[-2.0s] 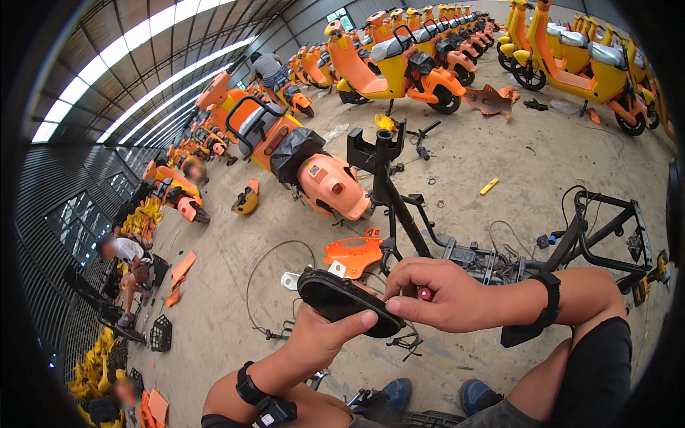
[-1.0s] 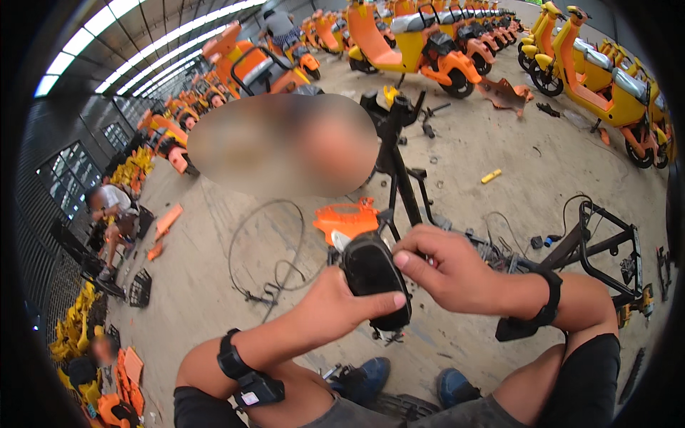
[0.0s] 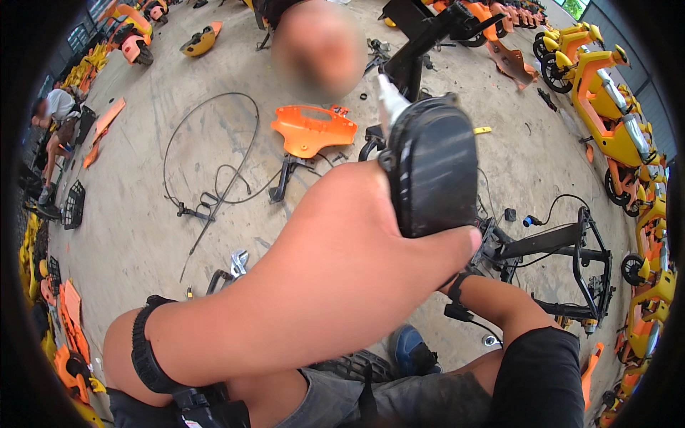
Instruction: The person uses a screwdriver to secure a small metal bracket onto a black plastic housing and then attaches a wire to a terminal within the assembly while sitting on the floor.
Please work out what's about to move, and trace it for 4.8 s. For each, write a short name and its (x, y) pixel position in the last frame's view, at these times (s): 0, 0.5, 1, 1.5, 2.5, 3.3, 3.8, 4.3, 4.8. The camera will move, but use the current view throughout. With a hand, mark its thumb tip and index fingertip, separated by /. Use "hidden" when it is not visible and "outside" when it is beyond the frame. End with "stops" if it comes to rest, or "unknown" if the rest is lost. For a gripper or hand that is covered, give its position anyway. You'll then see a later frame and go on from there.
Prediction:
black oval plastic housing with metal brackets: (433, 171) (451, 192) (434, 186) (448, 188) (394, 214) (404, 226) (408, 234) (414, 247) (418, 264)
red-handled screwdriver: hidden hidden hidden hidden hidden (531, 211) (520, 210) (504, 208) (502, 199)
left hand: (460, 251)/(430, 235) (455, 257)/(398, 267) (450, 249)/(402, 265) (462, 249)/(424, 275) (439, 250)/(415, 232) (432, 271)/(407, 241) (435, 270)/(408, 253) (424, 283)/(390, 268) (438, 298)/(414, 280)
right hand: (407, 277)/(410, 275) (397, 276)/(395, 275) (409, 266)/(410, 268) (405, 276)/(406, 278) (457, 125)/(450, 121) (493, 219)/(493, 197) (478, 214)/(473, 194) (465, 224)/(442, 195) (461, 223)/(436, 204)

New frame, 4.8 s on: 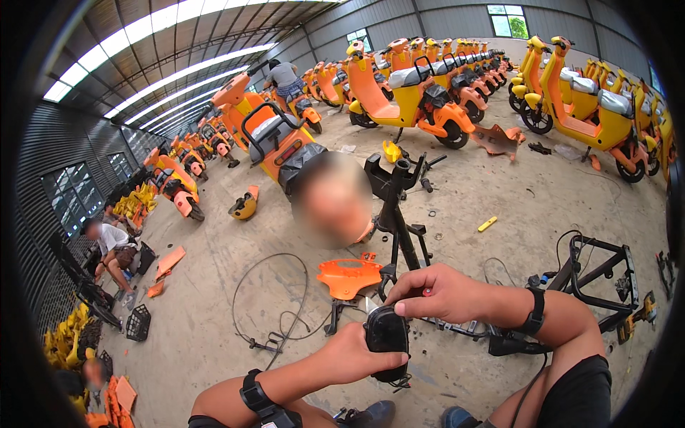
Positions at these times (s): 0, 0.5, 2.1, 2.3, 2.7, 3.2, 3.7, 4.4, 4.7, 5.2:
black oval plastic housing with metal brackets: (386, 338) (382, 341) (373, 349) stops
red-handled screwdriver: (426, 291) hidden (426, 290) (425, 289) (433, 278) (434, 268) (428, 280) (419, 276) stops
left hand: (405, 355)/(395, 351) (399, 331)/(397, 309) (390, 330)/(395, 315) (392, 330)/(396, 318) (392, 332)/(396, 316) (394, 334)/(399, 311) (393, 335)/(399, 316) (390, 332)/(394, 322) stops
right hand: (398, 312)/(388, 307) (400, 301)/(392, 299) (415, 293)/(423, 271) (413, 290)/(421, 270) (414, 281)/(419, 261) (424, 255)/(423, 242) (416, 275)/(412, 257) (415, 278)/(402, 248) (416, 285)/(410, 252) (421, 270)/(408, 250)

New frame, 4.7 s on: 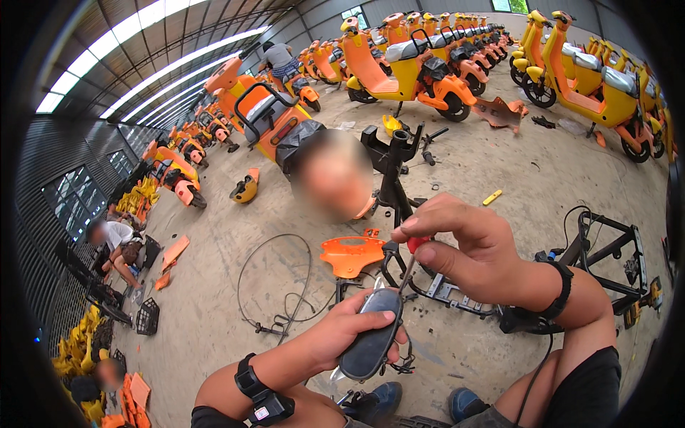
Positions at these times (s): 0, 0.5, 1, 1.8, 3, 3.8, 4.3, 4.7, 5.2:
black oval plastic housing with metal brackets: (371, 336) (371, 335) (382, 330) (380, 320) (422, 299) (402, 292) (398, 286) (396, 289) (393, 291)
red-handled screwdriver: (413, 258) (413, 256) (416, 258) (398, 245) (459, 168) (430, 184) (430, 178) (432, 191) (429, 185)
left hand: (392, 316)/(397, 302) (392, 313)/(396, 302) (399, 308)/(399, 303) (376, 301)/(380, 292) (436, 265)/(433, 263) (419, 268)/(418, 257) (412, 262)/(414, 254) (411, 266)/(411, 258) (408, 268)/(409, 259)
right hand: (415, 265)/(407, 227) (420, 248)/(404, 226) (419, 258)/(433, 224) (426, 210)/(424, 198) (448, 164)/(431, 128) (412, 174)/(426, 153) (427, 162)/(409, 151) (424, 178)/(428, 168) (420, 173)/(411, 157)

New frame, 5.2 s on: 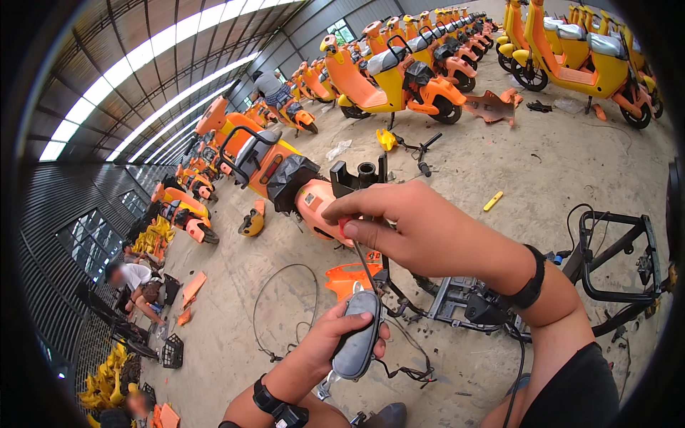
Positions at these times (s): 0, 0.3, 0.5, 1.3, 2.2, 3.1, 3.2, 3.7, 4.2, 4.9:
red-handled screwdriver: (358, 248) (367, 258) (369, 255) (353, 250) (350, 256) (350, 258) (352, 261) (362, 253) (349, 252) (355, 268)
right hand: (345, 238)/(336, 221) (349, 251)/(352, 225) (351, 237)/(340, 211) (339, 245)/(328, 219) (339, 249)/(327, 229) (343, 252)/(325, 236) (347, 256)/(332, 237) (336, 249)/(360, 224) (333, 235)/(321, 220) (350, 272)/(332, 255)

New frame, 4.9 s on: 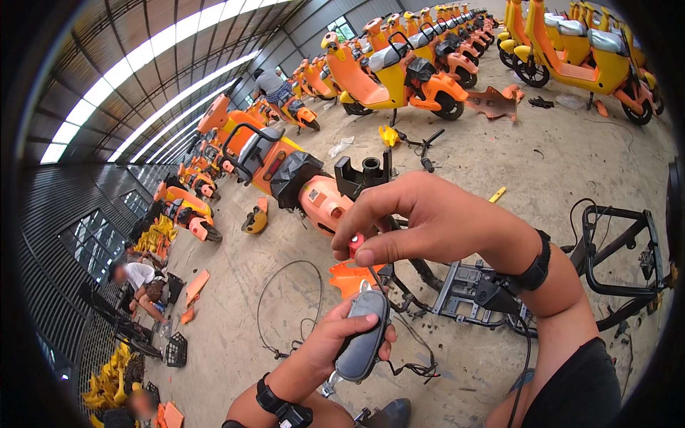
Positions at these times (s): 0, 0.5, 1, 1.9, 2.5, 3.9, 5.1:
red-handled screwdriver: (365, 260) (368, 254) (362, 245) (366, 255) (369, 264) (355, 251) (360, 263)
left hand: (375, 318)/(385, 297) (371, 313)/(377, 297) (371, 310)/(378, 294) (373, 312)/(382, 293) (377, 318)/(386, 297) (364, 306)/(372, 293) (376, 312)/(383, 297)
right hand: (361, 264)/(341, 247) (346, 254)/(370, 227) (340, 233)/(332, 204) (354, 250)/(328, 227) (368, 265)/(334, 248) (340, 244)/(335, 222) (358, 278)/(339, 252)

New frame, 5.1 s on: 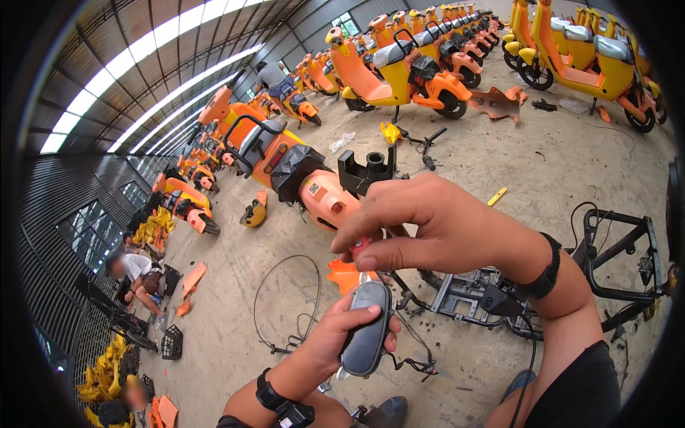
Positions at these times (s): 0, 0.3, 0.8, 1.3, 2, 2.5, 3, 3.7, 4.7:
black oval plastic housing with metal brackets: (365, 330) (369, 340) (371, 345) (372, 348) (366, 332) (363, 324) (374, 342) (380, 353) (372, 336)
red-handled screwdriver: (367, 257) (400, 293) (403, 297) (385, 296) (372, 248) (366, 242) (394, 260) (403, 274) (389, 226)
left hand: (378, 308)/(385, 293) (386, 317)/(398, 302) (390, 325)/(402, 305) (391, 327)/(405, 313) (380, 310)/(386, 300) (371, 300)/(379, 291) (391, 322)/(398, 307) (401, 334)/(419, 322) (381, 312)/(384, 301)
right hand: (364, 272)/(345, 245) (409, 328)/(373, 301) (422, 324)/(376, 317) (393, 317)/(367, 313) (358, 231)/(348, 247) (348, 223)/(341, 228) (362, 281)/(383, 258) (366, 312)/(417, 309) (344, 209)/(359, 237)

